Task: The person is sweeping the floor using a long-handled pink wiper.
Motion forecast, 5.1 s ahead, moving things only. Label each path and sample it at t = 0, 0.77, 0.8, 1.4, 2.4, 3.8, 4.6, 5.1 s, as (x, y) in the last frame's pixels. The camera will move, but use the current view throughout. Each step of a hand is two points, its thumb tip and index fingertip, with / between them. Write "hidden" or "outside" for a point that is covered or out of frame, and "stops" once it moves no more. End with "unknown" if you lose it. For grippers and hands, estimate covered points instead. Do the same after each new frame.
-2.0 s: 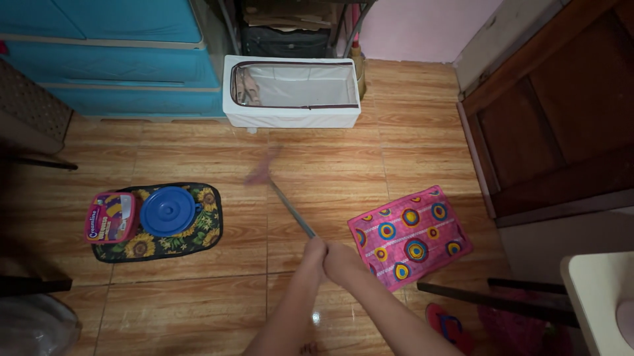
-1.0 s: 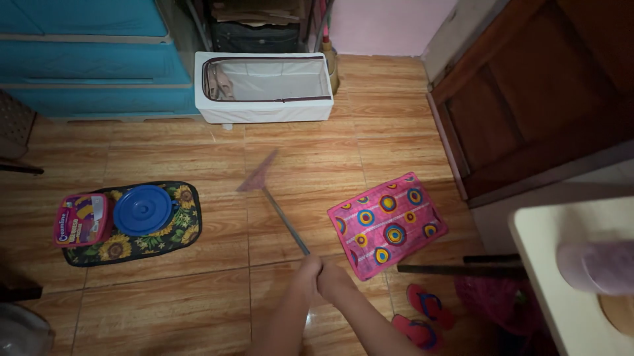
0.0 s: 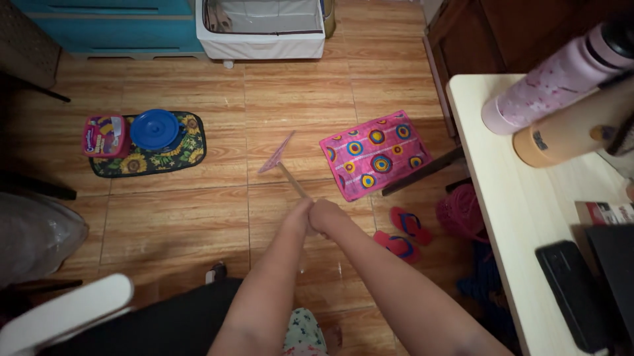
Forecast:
long-handled pink floor wiper: (289, 177) (265, 103) (265, 101) (287, 123) (306, 178) (293, 113) (323, 201) (295, 141)
left hand: (313, 199)/(326, 203) (288, 126)/(298, 133) (288, 125)/(298, 132) (308, 151)/(318, 159) (339, 201)/(351, 210) (305, 143)/(321, 156) (327, 249)/(344, 264) (326, 159)/(341, 171)
right hand: (315, 220)/(319, 226) (279, 132)/(282, 140) (279, 127)/(282, 136) (305, 162)/(309, 168) (331, 216)/(332, 224) (314, 154)/(318, 164) (356, 239)/(360, 249) (321, 175)/(324, 184)

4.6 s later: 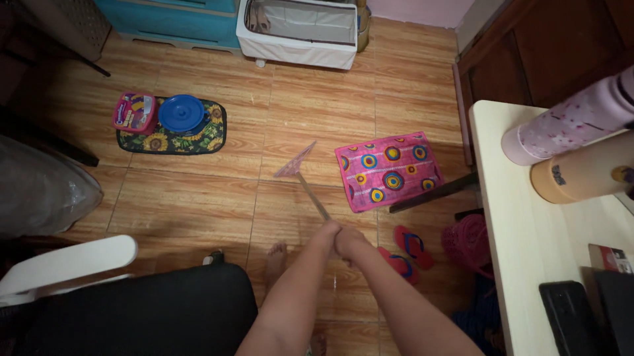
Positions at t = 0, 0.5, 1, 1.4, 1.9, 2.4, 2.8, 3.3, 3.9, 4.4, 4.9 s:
long-handled pink floor wiper: (310, 194) (294, 133) (288, 93) (294, 98) (300, 141) (296, 200) (290, 170) (285, 112) (282, 105) (278, 173) (269, 197)
left hand: (305, 243)/(320, 261) (323, 155)/(336, 169) (317, 130)/(326, 142) (321, 137)/(331, 147) (339, 179)/(345, 191) (330, 230)/(338, 240) (320, 196)/(329, 207) (313, 144)/(323, 154) (313, 145)/(320, 152) (310, 199)/(324, 209) (299, 220)/(314, 227)
right hand: (338, 238)/(340, 250) (314, 169)/(316, 179) (300, 117)/(302, 127) (305, 127)/(307, 136) (323, 180)/(324, 189) (322, 249)/(322, 257) (310, 213)/(311, 220) (302, 141)/(304, 151) (296, 134)/(298, 144) (306, 211)/(310, 221) (294, 236)/(297, 250)

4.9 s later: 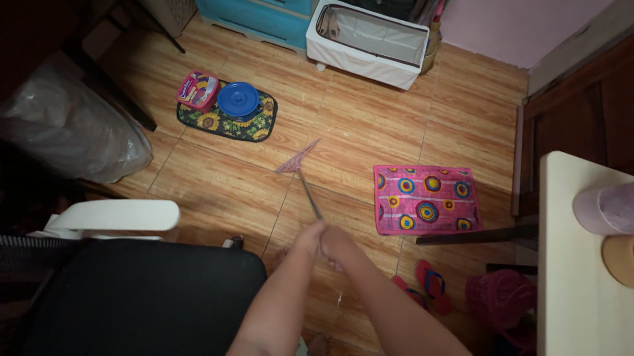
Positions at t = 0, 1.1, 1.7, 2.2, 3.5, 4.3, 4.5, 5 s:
long-handled pink floor wiper: (308, 193) (309, 104) (319, 149) (329, 180) (324, 86) (345, 190) (359, 208) (363, 180)
left hand: (329, 222)/(342, 233) (336, 143)/(341, 149) (351, 192)/(357, 199) (365, 224)/(374, 231) (344, 124)/(349, 133) (370, 226)/(375, 234) (384, 249)/(394, 267) (378, 220)/(385, 234)
right hand: (324, 237)/(324, 252) (332, 129)/(333, 140) (339, 189)/(340, 199) (356, 228)/(356, 234) (340, 110)/(338, 119) (364, 239)/(364, 247) (379, 260)/(374, 262) (369, 220)/(369, 229)

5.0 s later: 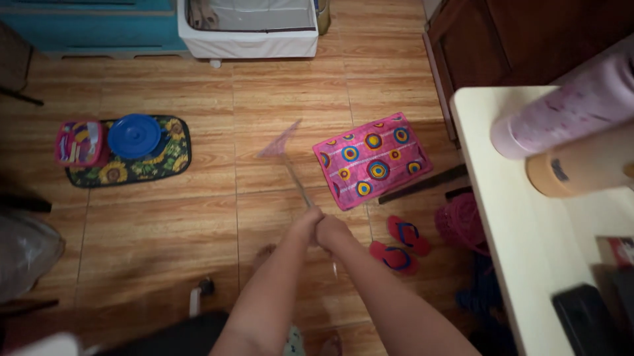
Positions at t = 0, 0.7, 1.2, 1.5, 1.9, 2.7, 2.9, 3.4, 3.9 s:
long-handled pink floor wiper: (295, 180) (286, 97) (311, 144) (334, 196) (333, 221) (321, 109) (323, 100) (334, 130) (364, 206)
left hand: (329, 211)/(341, 222) (303, 138)/(309, 147) (330, 190)/(334, 195) (355, 240)/(363, 249) (360, 263)/(370, 273) (338, 150)/(344, 156) (340, 144)/(346, 152) (349, 177)/(353, 182) (382, 249)/(388, 258)
right hand: (316, 225)/(320, 232) (289, 133)/(291, 144) (323, 195)/(326, 204) (352, 260)/(353, 269) (358, 288)/(358, 298) (330, 149)/(329, 156) (331, 141)/(330, 147) (340, 173)/(339, 183) (375, 272)/(380, 278)

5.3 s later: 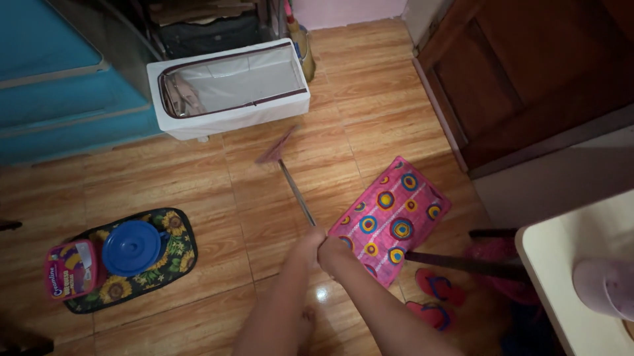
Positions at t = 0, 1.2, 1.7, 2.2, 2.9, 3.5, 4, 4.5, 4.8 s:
long-handled pink floor wiper: (295, 189) (344, 312) (377, 348) (343, 291) (331, 227) (341, 228) (369, 228) (371, 219) (351, 213)
left hand: (327, 231)/(337, 239) (380, 338)/(392, 343) (389, 303)/(400, 312) (390, 228)/(386, 221) (399, 175)/(378, 179) (418, 182)/(398, 183) (449, 191)/(430, 192) (362, 181)/(365, 167) (360, 189)/(356, 173)
right hand: (322, 246)/(324, 252) outside outside (349, 246)/(351, 230) (330, 183)/(335, 168) (344, 185)/(350, 170) (377, 182)/(379, 168) (387, 172)/(396, 173) (354, 174)/(365, 162)

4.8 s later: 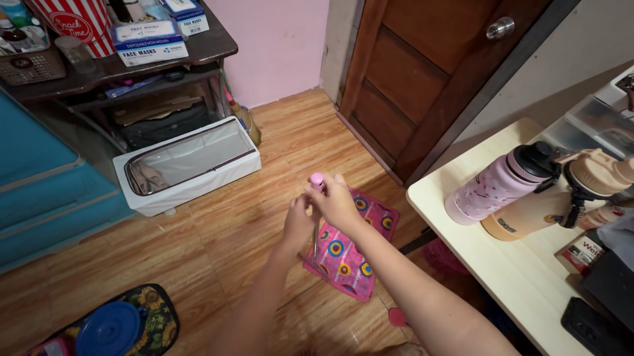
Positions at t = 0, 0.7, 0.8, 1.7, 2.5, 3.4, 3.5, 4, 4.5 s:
long-handled pink floor wiper: (317, 223) (302, 233) (302, 234) (306, 239) (316, 238) (312, 223) (312, 219) (306, 221) (314, 197)
left hand: (320, 208)/(314, 197) (330, 213)/(321, 197) (327, 215)/(325, 213) (330, 212)/(324, 197) (337, 219)/(336, 225) (332, 209)/(330, 211) (332, 207)/(328, 200) (327, 213)/(323, 223) (343, 191)/(336, 192)
right hand: (308, 189)/(314, 180) (290, 204)/(306, 208) (290, 192)/(310, 207) (299, 206)/(306, 211) (318, 196)/(323, 205) (309, 189)/(316, 196) (305, 194)/(316, 198) (303, 186)/(310, 196) (334, 185)/(326, 183)

